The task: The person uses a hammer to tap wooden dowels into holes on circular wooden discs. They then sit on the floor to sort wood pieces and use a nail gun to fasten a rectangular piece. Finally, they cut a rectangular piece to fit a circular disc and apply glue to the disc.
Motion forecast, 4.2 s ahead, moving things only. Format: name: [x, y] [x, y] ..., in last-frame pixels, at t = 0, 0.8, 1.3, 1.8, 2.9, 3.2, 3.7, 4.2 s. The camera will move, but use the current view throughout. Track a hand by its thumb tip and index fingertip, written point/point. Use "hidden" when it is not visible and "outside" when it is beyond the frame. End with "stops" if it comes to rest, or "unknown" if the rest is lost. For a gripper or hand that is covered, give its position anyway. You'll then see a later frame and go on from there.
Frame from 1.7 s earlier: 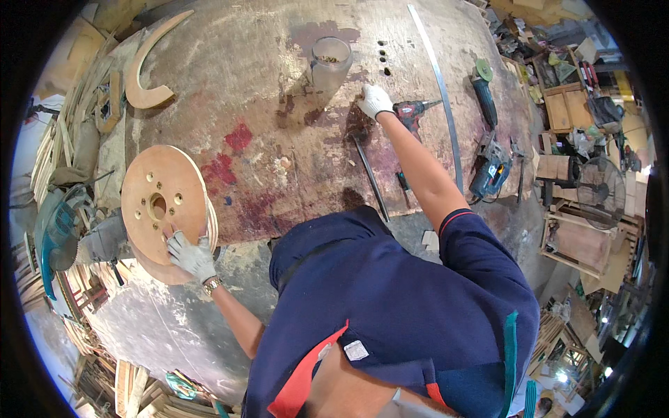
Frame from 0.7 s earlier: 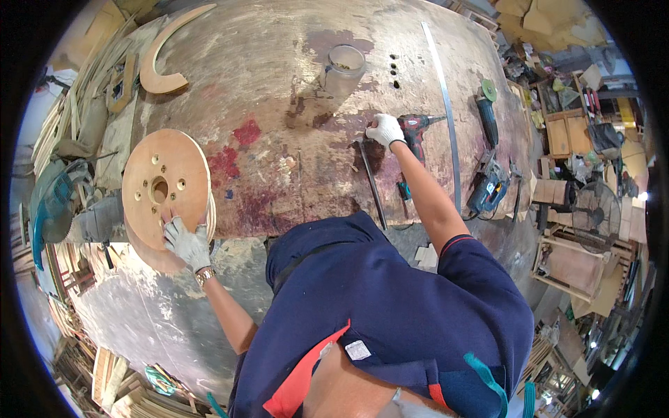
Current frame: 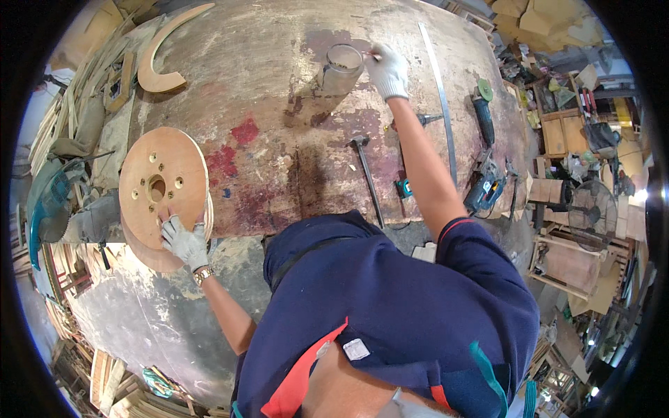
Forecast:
clear plastic jar of brass inserts: [342, 69] [341, 68] [344, 120] [370, 210] [379, 204] [378, 168] hidden hidden
left hand: [198, 212]/[168, 206] [198, 214]/[168, 207] [206, 212]/[166, 202] [268, 180]/[246, 138] [380, 219]/[407, 199] [377, 221]/[405, 201] [379, 229]/[403, 206] [412, 244]/[422, 221]
right hand: [368, 59]/[371, 52] [355, 60]/[358, 54] [328, 146]/[335, 139] [362, 241]/[376, 237] [379, 216]/[381, 212] [378, 180]/[375, 180] [352, 258]/[352, 257] [386, 282]/[387, 279]

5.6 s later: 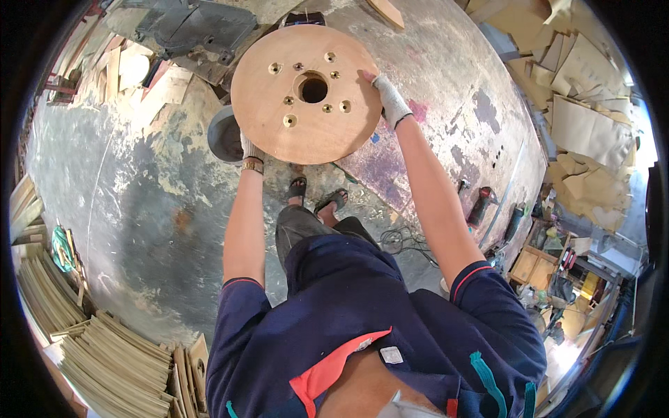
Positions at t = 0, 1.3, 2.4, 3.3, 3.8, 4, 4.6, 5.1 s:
stack of round wooden discs: [306, 94] [395, 180] [400, 170] [438, 188] hidden hidden hidden hidden
left hand: [239, 119]/[251, 110] [356, 124]/[353, 115] [321, 120]/[329, 97] [324, 139]/[323, 120] unknown
right hand: [365, 73]/[361, 76] [429, 215]/[425, 209] [437, 217]/[434, 206] [444, 232]/[448, 230] [429, 239]/[433, 243] [355, 193]/[358, 193] [285, 191]/[286, 193] [283, 169]/[286, 168]

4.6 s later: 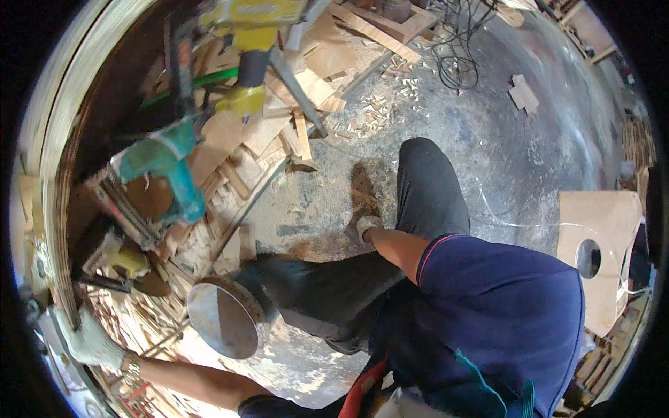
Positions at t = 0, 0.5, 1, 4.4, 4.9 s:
left hand: [74, 305]/[57, 304] [76, 321]/[62, 325] [70, 305]/[55, 306] unknown
right hand: [364, 232]/[367, 230] [323, 236]/[325, 230] [225, 301]/[222, 295] [212, 87]/[205, 79] [199, 132]/[191, 110]

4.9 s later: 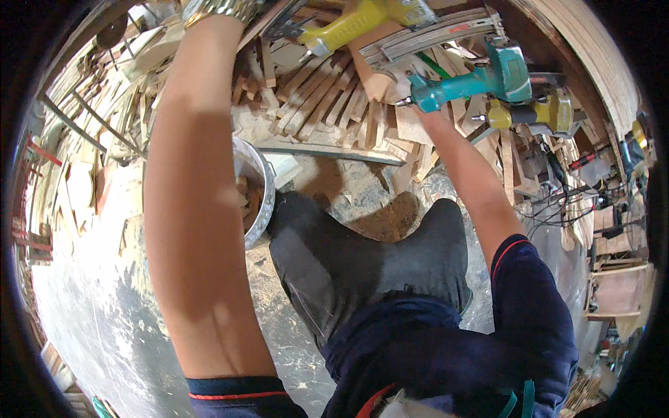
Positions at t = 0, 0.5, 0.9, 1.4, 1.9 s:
bunch of thin plywood sheets: hidden [292, 88] [292, 88] [303, 109] [308, 121]
right hand: [382, 75]/[393, 60] [336, 90]/[344, 77] [381, 89]/[375, 90] [305, 116]/[297, 122] [319, 159]/[312, 170]

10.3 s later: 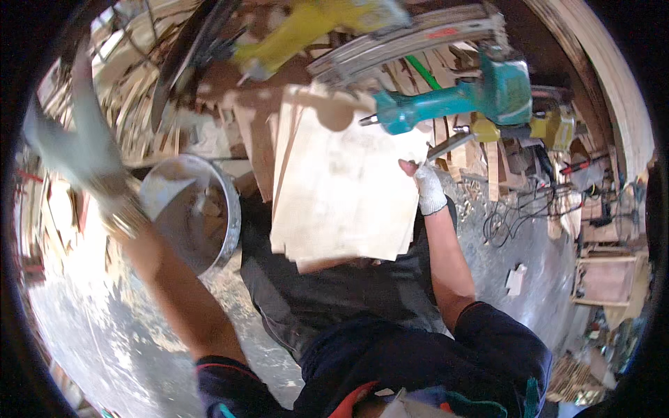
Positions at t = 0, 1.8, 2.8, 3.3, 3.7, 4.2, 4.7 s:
bunch of thin plywood sheets: [345, 178] [462, 243] [449, 260] [447, 252] [455, 244] [454, 245] [472, 240]
small angular plywood offcut: hidden hidden [364, 42] [321, 53] [337, 62] [315, 56] [298, 52]
left hand: [100, 92]/[59, 107] [269, 88]/[261, 62] [375, 23]/[369, 10] [293, 8]/outside [319, 96]/[321, 66] [302, 96]/[308, 80] [269, 80]/[266, 67]
right hand: [404, 161]/[405, 147] [503, 258]/[506, 259] [511, 318]/[516, 304] [505, 309]/[509, 296] [508, 291]/[506, 277] [508, 294]/[507, 281] [510, 280]/[508, 271]

